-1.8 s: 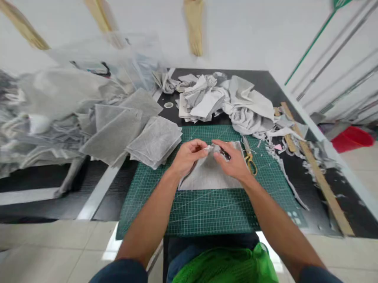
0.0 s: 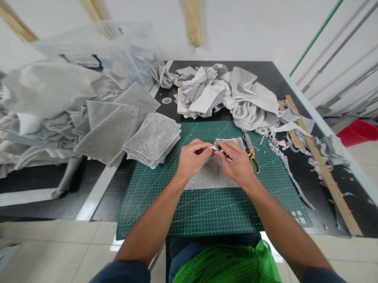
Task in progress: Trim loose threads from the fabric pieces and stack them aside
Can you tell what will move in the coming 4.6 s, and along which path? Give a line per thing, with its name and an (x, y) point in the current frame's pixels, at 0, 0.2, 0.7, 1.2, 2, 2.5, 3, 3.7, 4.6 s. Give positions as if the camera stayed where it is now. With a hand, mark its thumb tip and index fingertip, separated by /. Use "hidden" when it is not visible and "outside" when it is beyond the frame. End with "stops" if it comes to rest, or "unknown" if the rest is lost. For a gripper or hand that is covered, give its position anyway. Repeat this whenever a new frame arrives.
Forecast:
right hand: (217, 153)/(213, 142) (218, 153)/(213, 142) (218, 154)/(211, 145) (217, 154)/(210, 146) (217, 154)/(210, 148) (217, 154)/(210, 149) (216, 154)/(210, 148) (218, 154)/(211, 150) (222, 150)/(217, 144)

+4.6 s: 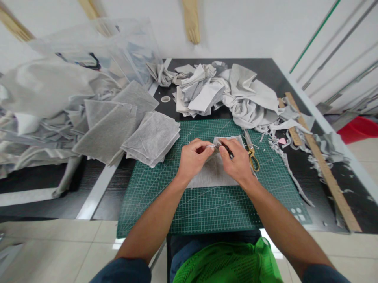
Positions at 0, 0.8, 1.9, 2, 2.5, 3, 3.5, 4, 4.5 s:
grey fabric square: (212, 167) (213, 168) (212, 168) (212, 168) (211, 169) (213, 174) (205, 175) (214, 174) (213, 173)
small black thread snips: (227, 149) (230, 151) (228, 151) (228, 151) (224, 153) (231, 148) (229, 150) (231, 148) (235, 148)
left hand: (213, 148)/(214, 148) (216, 150)/(214, 151) (202, 147)/(202, 137) (199, 146)/(200, 136) (191, 141)/(194, 136) (214, 158)/(214, 148) (195, 143)/(199, 147) (208, 159)/(215, 142) (215, 151)/(216, 151)
right hand: (221, 148)/(217, 142) (220, 148)/(219, 150) (217, 152)/(216, 148) (215, 154)/(216, 150) (215, 156)/(215, 152) (224, 149)/(223, 148) (220, 152)/(223, 153) (218, 148)/(219, 147) (221, 146)/(220, 151)

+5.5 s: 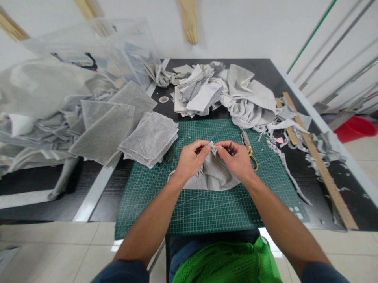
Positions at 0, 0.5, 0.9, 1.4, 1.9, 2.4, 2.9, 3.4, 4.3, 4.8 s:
small black thread snips: (232, 151) (232, 148) (224, 147) (219, 150) (218, 150) (218, 151) (218, 151) (220, 152) (228, 152) (238, 147)
right hand: (217, 147)/(213, 149) (218, 147)/(219, 144) (217, 150)/(217, 139) (213, 153)/(211, 145) (214, 153)/(210, 146) (214, 153)/(211, 147) (214, 153)/(210, 149) (215, 153)/(210, 151) (215, 151)/(215, 153) (227, 140)/(228, 147)

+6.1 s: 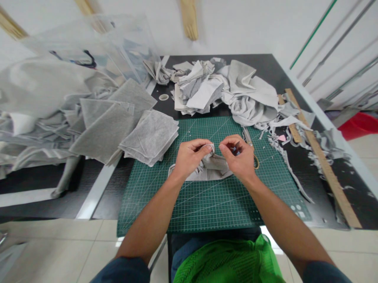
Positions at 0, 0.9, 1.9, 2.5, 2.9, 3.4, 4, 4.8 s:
grey fabric square: (210, 166) (205, 165) (207, 165) (207, 166) (208, 166) (207, 162) (191, 156) (208, 159)
small black thread snips: (234, 150) (223, 150) (223, 150) (224, 151) (225, 151) (235, 142) stops
left hand: (213, 147)/(213, 148) (210, 145)/(208, 135) (214, 147)/(209, 141) (215, 148)/(209, 143) (214, 148)/(209, 143) (201, 139)/(202, 137) (179, 128)/(178, 131) (191, 149)/(191, 130)
right hand: (221, 145)/(222, 148) (213, 152)/(211, 145) (215, 150)/(211, 146) (215, 150)/(212, 148) (215, 150)/(214, 149) (222, 144)/(228, 133) (225, 141)/(229, 139) (227, 144)/(231, 131)

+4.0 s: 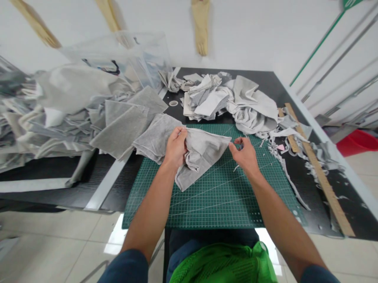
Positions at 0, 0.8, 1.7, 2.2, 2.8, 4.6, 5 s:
grey fabric square: (201, 153) (213, 159) (193, 151) (158, 134) (139, 128) (157, 133) (157, 133)
small black thread snips: (240, 145) (238, 147) (221, 134) hidden hidden hidden hidden
grey fabric piece with white backing: (211, 101) (211, 101) (211, 101) (211, 101) (211, 101) (214, 141) (208, 145)
left hand: (190, 130)/(188, 133) (197, 151)/(198, 134) (175, 142)/(176, 139) (154, 142)/(154, 136) (157, 142)/(160, 131) (214, 153)/(211, 161) (190, 143)/(187, 149)
right hand: (229, 145)/(233, 144) (230, 149)/(235, 137) (214, 135)/(213, 136) (180, 132)/(177, 133) (177, 135)/(178, 134) (232, 147)/(230, 140) (229, 150)/(228, 152)

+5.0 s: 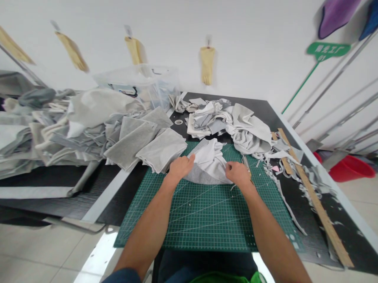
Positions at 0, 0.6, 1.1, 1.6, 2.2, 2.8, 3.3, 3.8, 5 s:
small black thread snips: hidden hidden hidden (235, 166) (227, 174) (223, 173) (227, 170) (227, 168) (221, 170)
grey fabric piece with white backing: (208, 163) (211, 187) (210, 186) (213, 186) (212, 173) stops
left hand: (192, 159)/(188, 165) (200, 167)/(198, 172) (186, 159)/(191, 156) (201, 198)/(205, 194) (209, 176)/(211, 172) (205, 173)/(206, 175) (206, 162)/(204, 167) (213, 167)/(212, 171) (212, 165)/(212, 165)
right hand: (228, 169)/(226, 170) (225, 170)/(225, 173) (233, 169)/(230, 167) (235, 168)/(230, 165) (219, 177)/(220, 178) (214, 175)/(212, 172) (215, 172)/(217, 177) (216, 169)/(215, 167) (215, 171)/(212, 160)

